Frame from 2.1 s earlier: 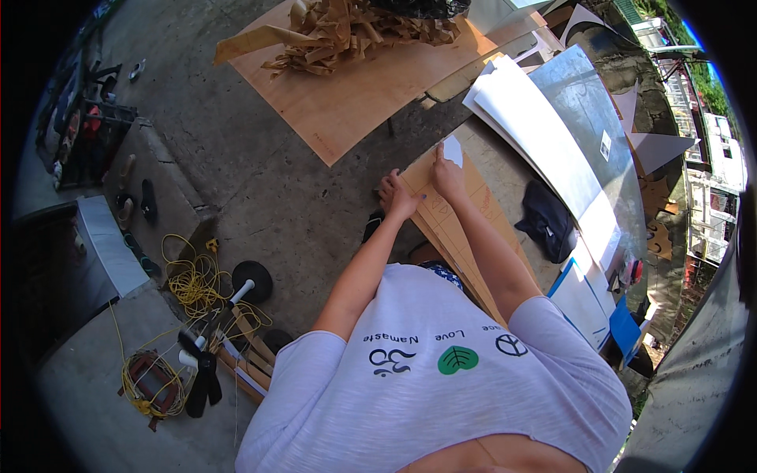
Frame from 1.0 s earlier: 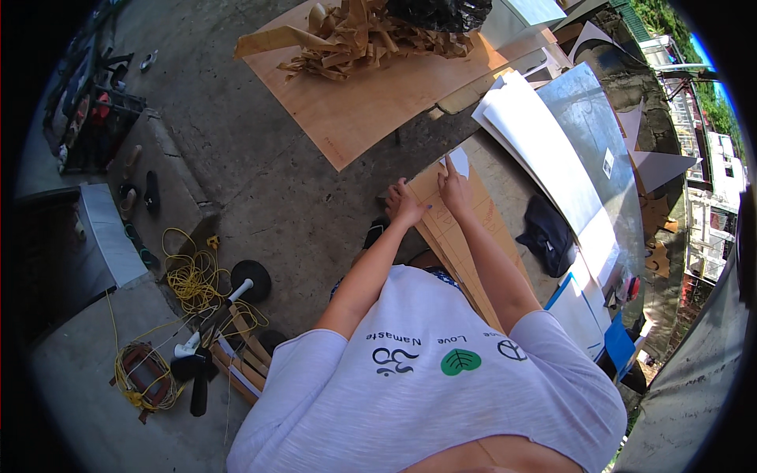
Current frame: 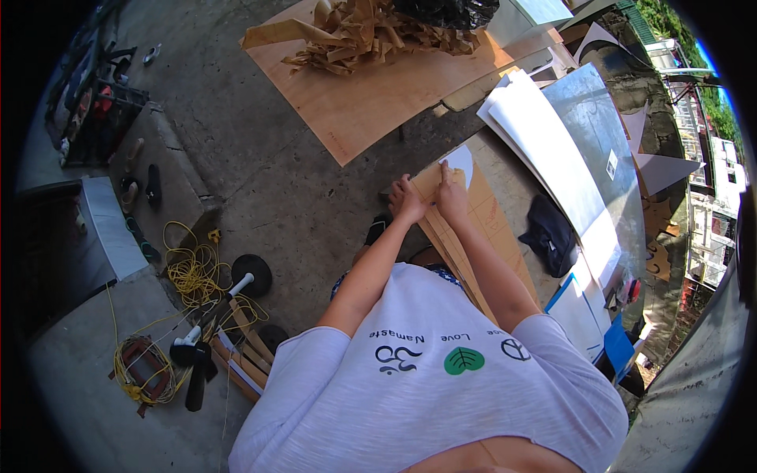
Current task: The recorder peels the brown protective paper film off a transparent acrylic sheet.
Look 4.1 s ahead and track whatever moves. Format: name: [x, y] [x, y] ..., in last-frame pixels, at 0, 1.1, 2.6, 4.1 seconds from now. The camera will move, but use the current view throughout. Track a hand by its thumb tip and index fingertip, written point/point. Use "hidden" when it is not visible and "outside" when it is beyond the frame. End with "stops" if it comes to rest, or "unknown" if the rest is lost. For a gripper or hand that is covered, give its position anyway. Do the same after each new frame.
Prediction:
left hand: [431, 203]/[406, 175] [430, 202]/[405, 174] [431, 201]/[388, 177] [422, 204]/[408, 183]
right hand: [439, 185]/[448, 160] [431, 195]/[431, 192] [442, 169]/[450, 170] [407, 183]/[425, 171]

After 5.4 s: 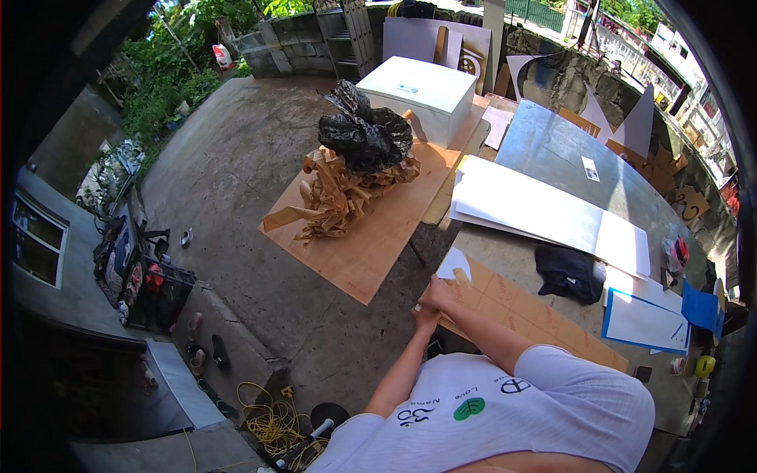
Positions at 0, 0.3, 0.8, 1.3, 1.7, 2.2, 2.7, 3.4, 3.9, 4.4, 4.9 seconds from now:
acrylic sheet with brown paper backing: [526, 317] [527, 315] [526, 315] [524, 311] [511, 308] [510, 306] [510, 305] [517, 303] [515, 309] [509, 308] [508, 306]
right hand: [420, 302]/[434, 282] [420, 302]/[434, 282] [419, 303]/[434, 283] [417, 303]/[434, 282] [424, 299]/[437, 283] [425, 298]/[441, 283] [425, 296]/[440, 279] [425, 296]/[438, 280] [425, 296]/[429, 290] [435, 292]/[439, 287] [428, 296]/[434, 295]

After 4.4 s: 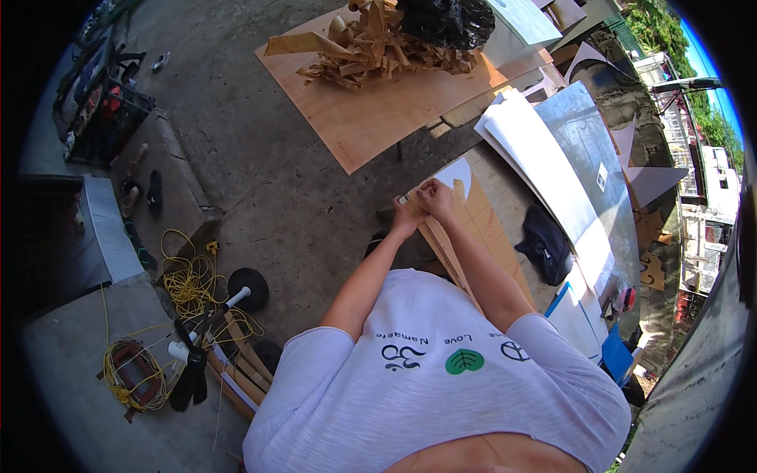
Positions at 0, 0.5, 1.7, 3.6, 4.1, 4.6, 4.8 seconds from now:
left hand: [430, 214]/[404, 193] [427, 212]/[407, 193] [429, 212]/[410, 194] [325, 296]/[314, 293] [304, 233]/[296, 226] [296, 176]/[291, 168] [300, 174]/[295, 167]
right hand: [421, 192]/[426, 189] [414, 193]/[420, 194] [414, 194]/[421, 196] [406, 193]/[408, 194] [411, 198]/[414, 200] [415, 202]/[419, 203] [414, 203]/[419, 204]

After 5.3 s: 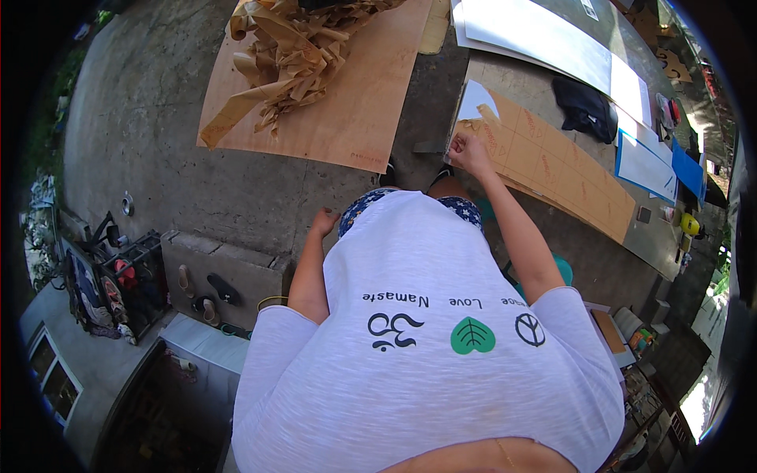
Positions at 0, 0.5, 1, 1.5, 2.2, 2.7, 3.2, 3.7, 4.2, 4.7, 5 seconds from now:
curled strip of brown paper film: hidden hidden hidden hidden hidden hidden hidden [462, 152] [498, 156] [523, 171] [523, 171]
left hand: [340, 216]/[329, 211] [331, 197]/[320, 192] [330, 202]/[319, 197] [332, 208]/[321, 203] [331, 200]/[321, 194] [331, 199]/[320, 194] [336, 202]/[326, 193] [447, 144]/[433, 125] [444, 152]/[432, 137] [442, 150]/[429, 135] [450, 147]/[429, 137]
right hand: [451, 151]/[455, 148] [451, 149]/[455, 148] [451, 148]/[454, 145] [450, 149]/[454, 147] [453, 146]/[458, 144] [450, 146]/[456, 144] [449, 146]/[458, 145] [455, 147]/[461, 147] [506, 151]/[511, 151] [567, 173]/[563, 178] [533, 128]/[536, 124]

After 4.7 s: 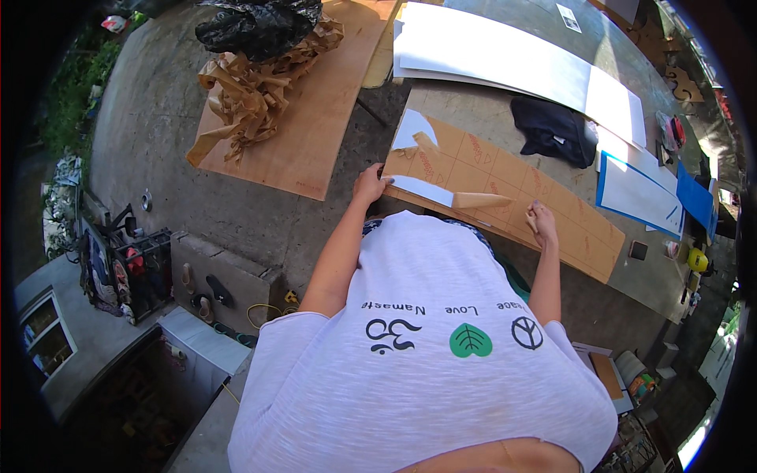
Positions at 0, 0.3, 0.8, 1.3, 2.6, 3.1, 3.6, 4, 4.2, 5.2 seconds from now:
acrylic sheet with brown paper backing: [512, 189] [507, 190] [496, 185] [493, 183] [496, 184] [497, 183] [495, 182] stops
left hand: [391, 179]/[382, 165] [398, 177]/[383, 168] [406, 180]/[386, 170] [408, 182]/[388, 171] [407, 182]/[388, 171] [404, 180]/[386, 169] [400, 178]/[383, 168] [401, 179]/[384, 168] stops
right hand: [532, 201]/[528, 207] [481, 153]/[486, 149] [403, 163]/[397, 142] [404, 165]/[398, 148] [400, 153]/[399, 149] [413, 158]/[410, 156] [434, 164]/[433, 162] [415, 146]/[410, 133] [404, 172]/[394, 150] [400, 162]/[399, 156]

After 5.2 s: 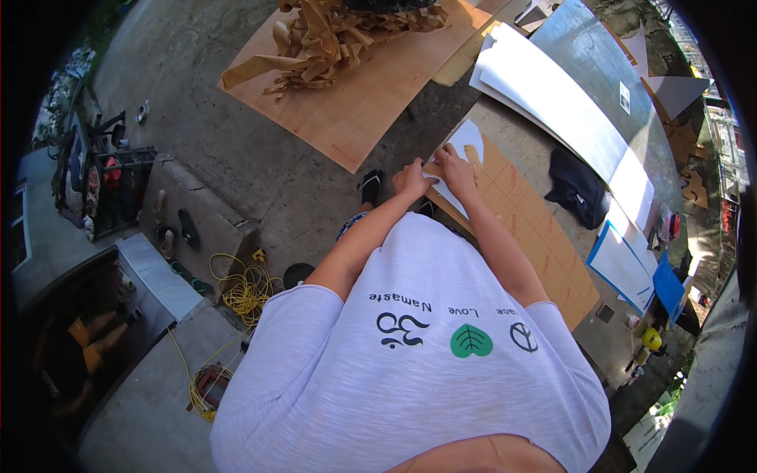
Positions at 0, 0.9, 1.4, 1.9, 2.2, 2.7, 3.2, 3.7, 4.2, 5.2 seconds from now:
acrylic sheet with brown paper backing: [511, 218] [514, 219] [512, 219] [507, 213] [508, 213] [509, 214] [510, 214] [512, 219] [519, 223] [524, 230]
small scrap of brown paper film: hidden [427, 170] [426, 171] [431, 171] [427, 170] [427, 168] [426, 165] [425, 163] [439, 150] [291, 23]
left hand: [436, 183]/[421, 166] [436, 182]/[421, 164] [428, 186]/[418, 167] [431, 185]/[420, 169] [430, 185]/[418, 169] [430, 185]/[417, 169] [428, 182]/[416, 166] [429, 184]/[417, 167] [427, 173]/[416, 158] [307, 25]/[305, 21]
right hand: [439, 164]/[439, 158] [502, 173]/[502, 172] [425, 169]/[433, 157] [430, 172]/[429, 160] [430, 172]/[428, 163] [430, 174]/[426, 162] [428, 166]/[426, 162] [427, 166]/[427, 162] [441, 133]/[437, 135] [429, 145]/[430, 144]

